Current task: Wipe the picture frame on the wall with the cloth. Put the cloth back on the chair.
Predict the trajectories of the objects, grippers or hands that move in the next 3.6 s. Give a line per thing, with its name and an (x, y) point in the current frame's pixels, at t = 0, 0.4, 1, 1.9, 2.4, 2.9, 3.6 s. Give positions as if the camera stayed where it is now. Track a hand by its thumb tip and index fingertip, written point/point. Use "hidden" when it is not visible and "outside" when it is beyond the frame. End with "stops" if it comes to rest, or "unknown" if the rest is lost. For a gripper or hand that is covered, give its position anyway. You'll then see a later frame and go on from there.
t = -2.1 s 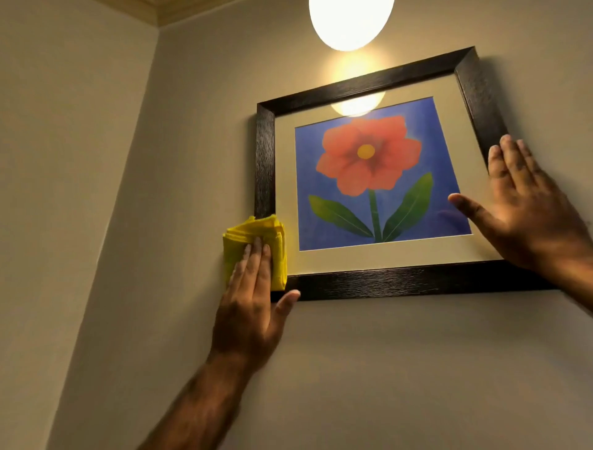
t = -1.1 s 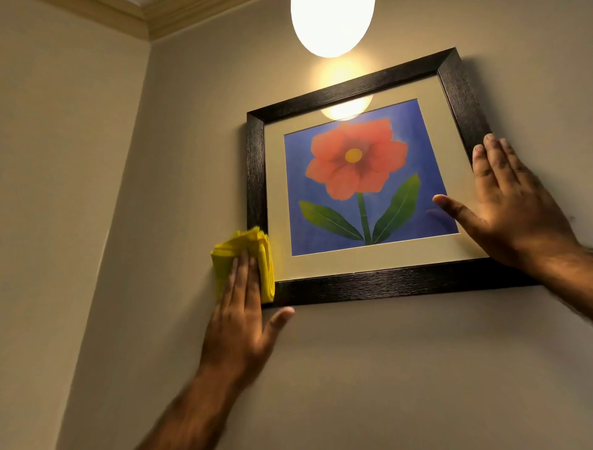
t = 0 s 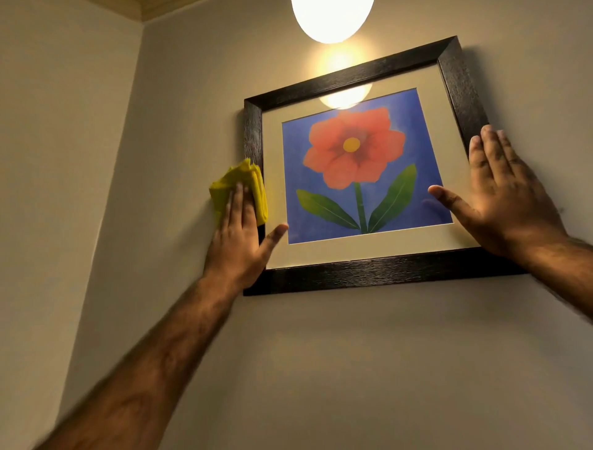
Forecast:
folded yellow cloth: (239, 191) (244, 218) (235, 230) (155, 305) outside hidden hidden
left hand: (282, 229)/(245, 192) (248, 222)/(247, 212) (223, 224)/(230, 205) (144, 286)/(146, 271) outside unknown
right hand: (438, 188)/(484, 137) (436, 190)/(484, 139) (436, 189)/(481, 138) (140, 321)/(183, 282) outside unknown

